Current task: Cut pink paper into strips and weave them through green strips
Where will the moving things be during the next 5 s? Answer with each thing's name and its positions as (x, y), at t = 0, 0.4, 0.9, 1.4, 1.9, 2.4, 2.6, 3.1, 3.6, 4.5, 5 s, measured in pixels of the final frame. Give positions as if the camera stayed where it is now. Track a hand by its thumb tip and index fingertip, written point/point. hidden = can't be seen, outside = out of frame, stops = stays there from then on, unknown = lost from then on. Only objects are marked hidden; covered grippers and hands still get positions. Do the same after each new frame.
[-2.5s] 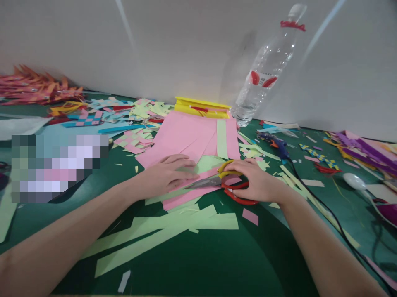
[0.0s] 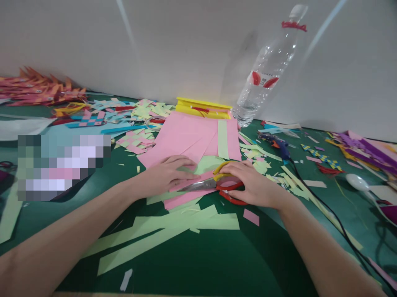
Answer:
scissors with red and yellow handles: (215, 183) (213, 184) (210, 186) (209, 187) (205, 194) (237, 149) (241, 151) stops
pink paper strip: (200, 177) (200, 177) (199, 178) (199, 178) (197, 179) (198, 172) (199, 172) (198, 175) (198, 175) (197, 176) (193, 172)
left hand: (185, 179)/(200, 179) (185, 180)/(199, 179) (186, 181)/(200, 179) (187, 181)/(200, 180) (184, 177)/(199, 179) (185, 172)/(196, 170) (188, 180)/(197, 174) (189, 185)/(185, 188) (189, 185)/(196, 175) (188, 178)/(189, 180) (186, 172)/(186, 176)
right hand: (227, 192)/(215, 178) (223, 193)/(213, 179) (220, 195)/(211, 181) (219, 195)/(210, 182) (218, 200)/(208, 189) (239, 162)/(243, 149) (241, 161)/(249, 151) (244, 158)/(249, 150) (243, 159)/(249, 152) (244, 158)/(249, 155) (243, 157)/(247, 148)

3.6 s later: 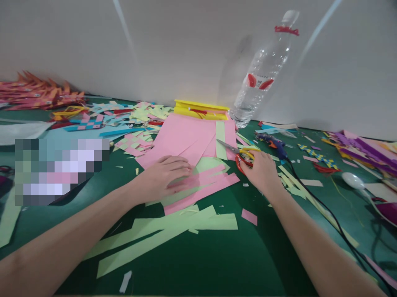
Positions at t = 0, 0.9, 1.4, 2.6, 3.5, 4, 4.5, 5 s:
pink paper strip: (196, 177) (195, 177) (192, 173) (184, 161) (191, 168) (192, 167) (192, 167) (192, 164)
left hand: (187, 186)/(195, 176) (186, 179)/(187, 181) (184, 174)/(185, 177) (184, 164)/(187, 158) (189, 171)/(186, 165) (187, 169)/(186, 165) (186, 170)/(185, 164) (185, 166)/(182, 164)
right hand: (241, 160)/(246, 153) (241, 159)/(247, 156) (241, 158)/(244, 148) (202, 168)/(193, 165) (199, 168)/(201, 167) (198, 168)/(200, 166) (199, 167)/(198, 168) (201, 164)/(200, 166)

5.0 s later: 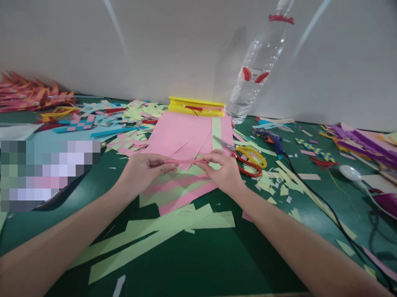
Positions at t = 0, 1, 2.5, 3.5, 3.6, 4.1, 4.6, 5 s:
pink paper strip: (181, 181) (181, 181) (184, 155) (179, 169) (178, 169) (185, 168) stops
left hand: (179, 165)/(177, 163) (173, 160)/(175, 160) (171, 161)/(172, 168) (184, 172)/(183, 166) (183, 171)/(182, 165) (179, 172)/(185, 170) (180, 168)/(181, 167) (179, 167)/(180, 166)
right hand: (195, 162)/(194, 164) (201, 156)/(201, 158) (205, 167)/(197, 160) (189, 176)/(187, 166) (189, 176)/(186, 167) (188, 171)/(190, 162) (195, 165)/(196, 166) (194, 165)/(195, 167)

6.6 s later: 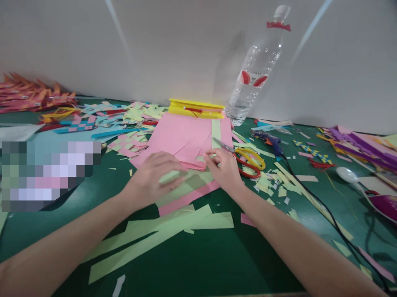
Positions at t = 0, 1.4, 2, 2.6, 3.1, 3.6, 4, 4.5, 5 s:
pink paper strip: (189, 197) (181, 163) (174, 172) (180, 163) (185, 166) (185, 165) (184, 163) (185, 162) (186, 159)
left hand: (185, 177)/(186, 173) (180, 166)/(179, 173) (180, 163)/(184, 169) (180, 167)/(181, 171) (177, 168)/(178, 169) (179, 169)/(177, 169) (175, 167)/(174, 168) (174, 161)/(172, 165) (171, 158)/(173, 164)
right hand: (203, 155)/(203, 158) (207, 161)/(200, 153) (191, 177)/(182, 153) (195, 170)/(188, 163) (189, 173)/(191, 160) (193, 166)/(197, 167) (193, 165)/(195, 166) (196, 163)/(198, 159) (200, 157)/(202, 158)

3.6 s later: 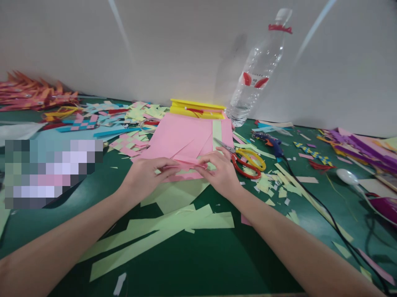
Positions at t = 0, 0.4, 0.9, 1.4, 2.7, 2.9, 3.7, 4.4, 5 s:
pink paper strip: (187, 176) (187, 176) (187, 176) (187, 176) (187, 176) (195, 175) (195, 174) (226, 143) (233, 139)
left hand: (180, 168)/(178, 169) (177, 166)/(175, 168) (175, 161)/(174, 164) (172, 158)/(174, 163) (186, 181)/(191, 165) (186, 180)/(190, 167) (185, 183)/(191, 168) (185, 185)/(191, 167) (188, 233)/(202, 201)
right hand: (194, 166)/(198, 167) (194, 164)/(196, 166) (197, 163)/(199, 159) (201, 157)/(203, 158) (206, 158)/(206, 171) (200, 163)/(208, 174) (200, 175)/(199, 171) (227, 143)/(226, 142) (218, 151)/(223, 142)

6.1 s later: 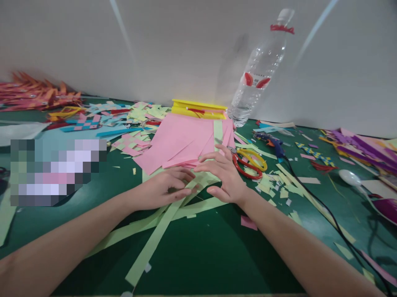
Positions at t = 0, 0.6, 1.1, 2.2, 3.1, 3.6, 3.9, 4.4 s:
light green paper strip: (167, 217) (189, 173) (189, 161) (186, 165) (189, 165) (189, 163) (189, 161) (188, 160)
left hand: (193, 193)/(197, 198) (190, 178)/(198, 181) (184, 166)/(181, 181) (182, 167)/(183, 169) (180, 166)/(182, 160) (178, 162)/(179, 160) (174, 160)/(176, 151) (173, 159)/(173, 158)
right hand: (202, 187)/(194, 175) (220, 147)/(219, 153) (192, 178)/(188, 178) (196, 167)/(198, 165) (193, 171)/(201, 164) (198, 164)/(200, 161) (200, 164)/(201, 160) (202, 162)/(204, 161)

